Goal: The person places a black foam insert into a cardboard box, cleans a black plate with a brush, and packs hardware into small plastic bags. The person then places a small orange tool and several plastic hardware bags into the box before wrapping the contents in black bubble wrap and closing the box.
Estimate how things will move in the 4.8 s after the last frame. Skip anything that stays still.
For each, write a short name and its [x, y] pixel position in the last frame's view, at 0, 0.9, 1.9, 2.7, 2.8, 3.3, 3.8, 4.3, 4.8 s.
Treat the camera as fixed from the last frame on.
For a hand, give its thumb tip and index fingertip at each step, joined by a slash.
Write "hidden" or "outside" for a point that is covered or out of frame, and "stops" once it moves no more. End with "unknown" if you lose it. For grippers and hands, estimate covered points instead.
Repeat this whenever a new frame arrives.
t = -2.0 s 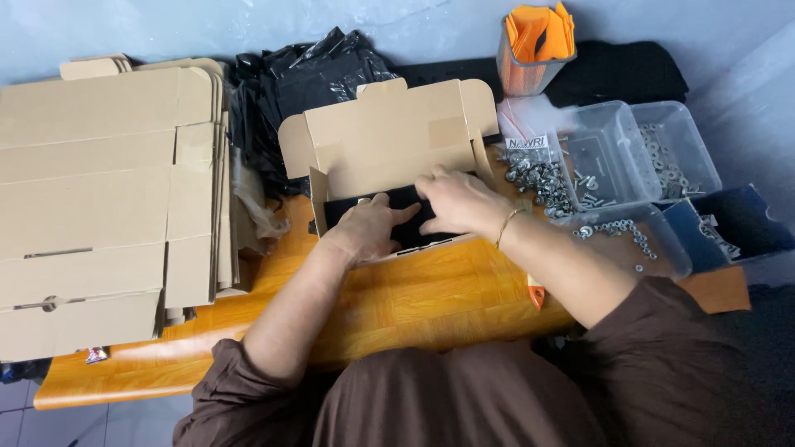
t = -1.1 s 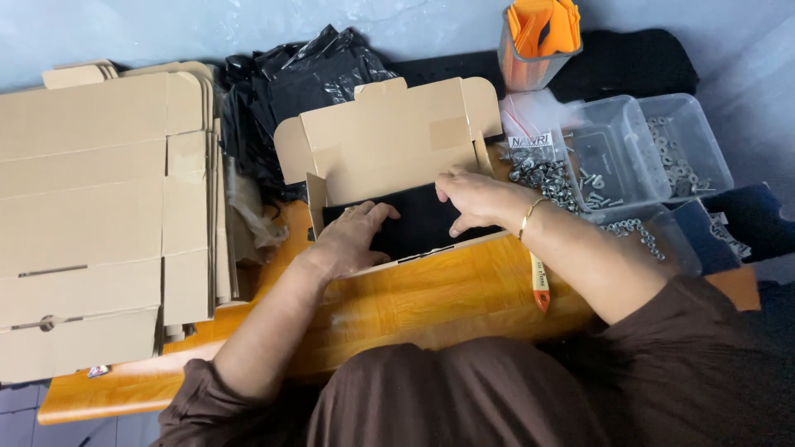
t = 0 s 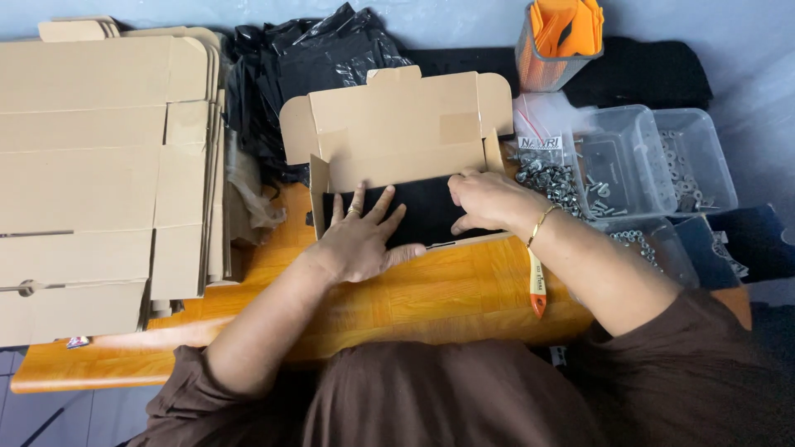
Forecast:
open brown cardboard box: [401, 164] [406, 167] [407, 168] [400, 142] [400, 142] [403, 138] [402, 144] stops
black foam insert: [420, 212] [408, 219] [404, 219] [398, 194] [396, 194] [397, 190] [403, 199] [405, 207] [405, 207]
left hand: [422, 253]/[400, 212] [358, 260]/[347, 208] [357, 249]/[354, 219] [386, 242]/[352, 197] [390, 252]/[355, 194] [395, 186]/[378, 160] [382, 192]/[366, 168] [332, 159]/[304, 137] [359, 187]/[330, 151]
right hand: [454, 236]/[457, 203] [452, 237]/[462, 212] [424, 84]/[420, 79] [426, 97]/[429, 26] [435, 99]/[436, 29] [426, 198]/[421, 172] [437, 207]/[428, 169] [491, 154]/[502, 134] [489, 166]/[497, 145]

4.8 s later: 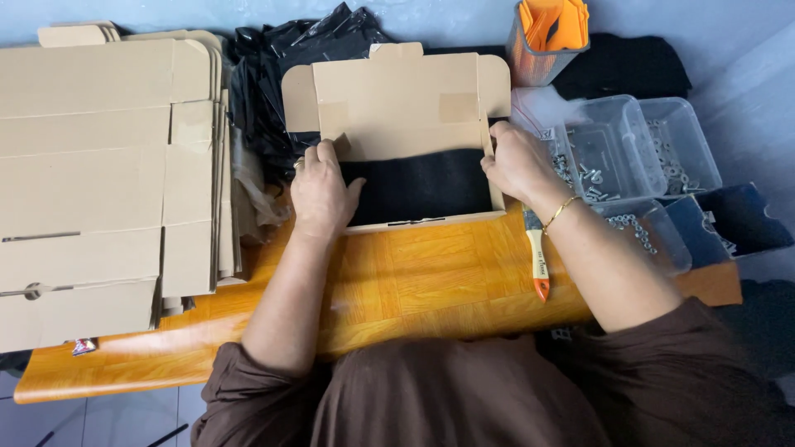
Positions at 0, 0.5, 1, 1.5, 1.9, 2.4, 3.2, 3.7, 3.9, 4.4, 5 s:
open brown cardboard box: [404, 142] [406, 143] [411, 144] [415, 149] [416, 151] [414, 151] [416, 156] [405, 164] stops
black foam insert: [412, 187] [412, 187] [412, 187] [412, 187] [412, 187] [412, 187] [412, 202] [411, 210] [410, 207] [417, 206] [417, 206]
left hand: [359, 184]/[329, 149] [364, 186]/[332, 138] [366, 187]/[337, 124] [370, 190]/[338, 125] [371, 191]/[340, 127] [371, 192]/[340, 129] [354, 187]/[346, 153] [355, 173]/[352, 177] [354, 172]/[350, 173] [353, 155]/[330, 123] [382, 146]/[381, 131]
right hand: [484, 159]/[490, 138] [483, 154]/[490, 124] [488, 145]/[487, 122] [501, 144]/[501, 128] [488, 156]/[492, 139] [474, 160]/[472, 146] [452, 191]/[457, 177] [441, 176]/[451, 167] [434, 171]/[447, 156] [481, 196]/[486, 161] [621, 205]/[623, 184]

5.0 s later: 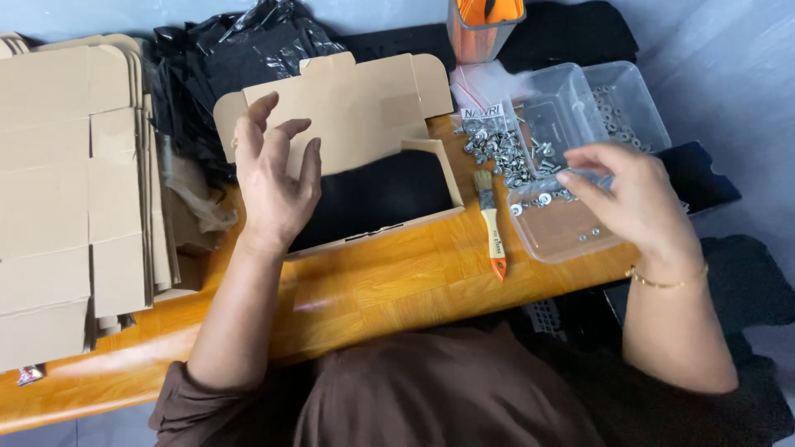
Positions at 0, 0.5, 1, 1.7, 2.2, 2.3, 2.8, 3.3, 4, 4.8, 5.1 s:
NAWRI-labelled hardware bag: [484, 119] [484, 119] [484, 119] [484, 119] [484, 119] [484, 119] [484, 119] [484, 119] [471, 119] [466, 132] [498, 148]
empty clear zip bag: hidden [486, 92] [486, 92] [478, 94] [499, 89] [513, 76] [477, 93] hidden hidden hidden hidden
left hand: [309, 141]/[305, 125] [356, 128]/[351, 116] [368, 125]/[365, 114] [355, 137]/[354, 126] [371, 136]/[371, 130] [371, 139]/[371, 130] [360, 146]/[357, 139] [355, 148]/[350, 140] stops
right hand: [561, 180]/[563, 157] [497, 117]/[515, 119] [486, 124]/[490, 92] [481, 108]/[486, 105] [532, 73]/[532, 79] [545, 63]/[544, 67] [485, 103]/[486, 95] [472, 152]/[484, 132] [472, 130]/[472, 117] [467, 141]/[468, 128] [476, 134]/[491, 120]

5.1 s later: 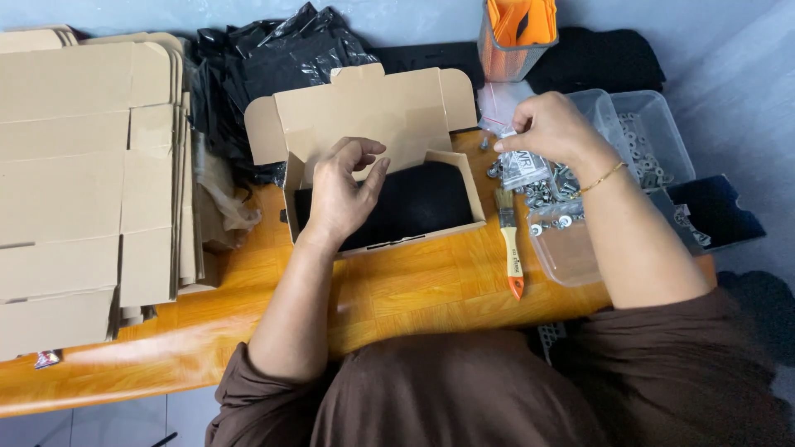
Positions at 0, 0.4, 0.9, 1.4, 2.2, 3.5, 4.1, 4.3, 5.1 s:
NAWRI-labelled hardware bag: [523, 165] [545, 141] [445, 190] [375, 135] [367, 146] [372, 193] [374, 189] [385, 190] [375, 198]
left hand: [384, 161]/[381, 151] [380, 155]/[379, 151] [417, 197]/[421, 154] [383, 154]/[376, 135] [369, 178]/[356, 139] [350, 198]/[354, 184] [373, 216]/[377, 190] [387, 228]/[378, 194] [328, 193]/[332, 188]
right hand: [500, 150]/[516, 138] [520, 127]/[530, 120] [421, 177]/[412, 170] [397, 135]/[402, 144] [375, 152]/[373, 147] [381, 205]/[394, 201] [391, 201]/[393, 200] [387, 217]/[402, 217] [495, 208]/[490, 191]

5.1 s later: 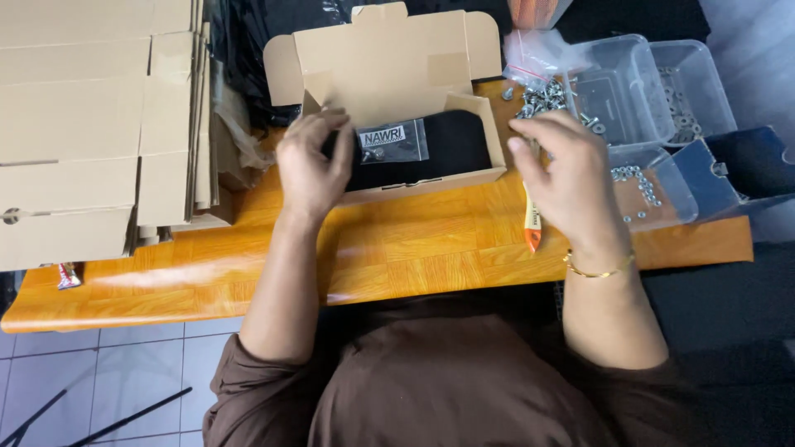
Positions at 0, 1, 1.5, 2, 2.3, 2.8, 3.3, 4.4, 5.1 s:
orange plastic scraper: hidden outside outside [509, 22] [456, 80] [402, 156] [401, 160] [404, 165] [398, 167]
left hand: [342, 125]/[346, 122] [290, 117]/[294, 128] [300, 117]/[303, 121] [289, 111]/[293, 114] [334, 110]/[332, 108] [378, 166]/[374, 149] [382, 178]/[375, 167] [387, 170]/[382, 154] [320, 124]/[298, 104]
right hand: [515, 140]/[510, 123] outside outside unknown

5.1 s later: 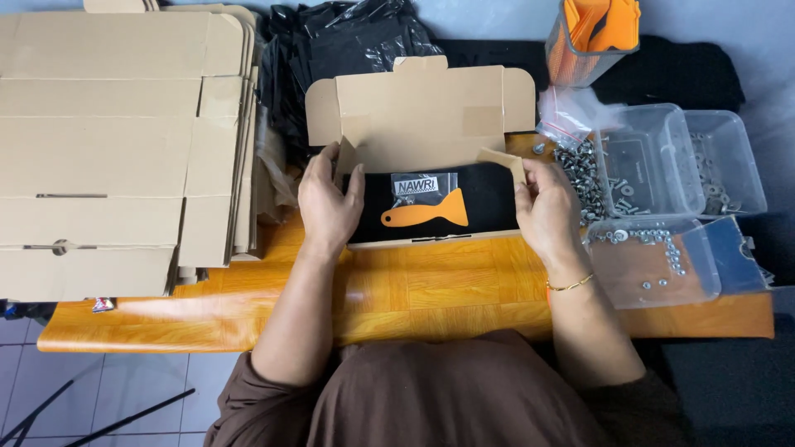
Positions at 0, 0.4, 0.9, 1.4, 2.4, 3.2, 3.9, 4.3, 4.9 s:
open brown cardboard box: [425, 154] [426, 154] [431, 163] [430, 165] [428, 161] [429, 165] [421, 172] [430, 174] [436, 178]
black foam insert: [472, 205] [472, 205] [472, 212] [476, 214] [476, 212] [477, 214] [471, 220] [473, 221] [482, 219]
NAWRI-labelled hardware bag: [424, 189] [424, 189] [427, 196] [427, 196] [426, 195] [427, 196] [422, 205] [423, 204] [431, 201]
orange plastic scraper: [429, 212] [429, 212] [428, 221] [429, 222] [428, 220] [427, 222] [422, 231] [425, 231] [431, 228]
left hand: [358, 167]/[339, 146] [365, 168]/[359, 157] [368, 164]/[367, 166] [372, 167]/[370, 168] [373, 169]/[365, 165] [347, 160]/[353, 158] [354, 160]/[351, 152] [368, 161]/[360, 162] [334, 160]/[344, 167]
right hand: [516, 186]/[522, 165] [517, 190]/[516, 154] [511, 190]/[503, 167] [499, 184]/[493, 174] [511, 178]/[508, 175] [515, 172]/[511, 155] [513, 172]/[501, 160] [526, 172]/[533, 157] [525, 169]/[538, 150]

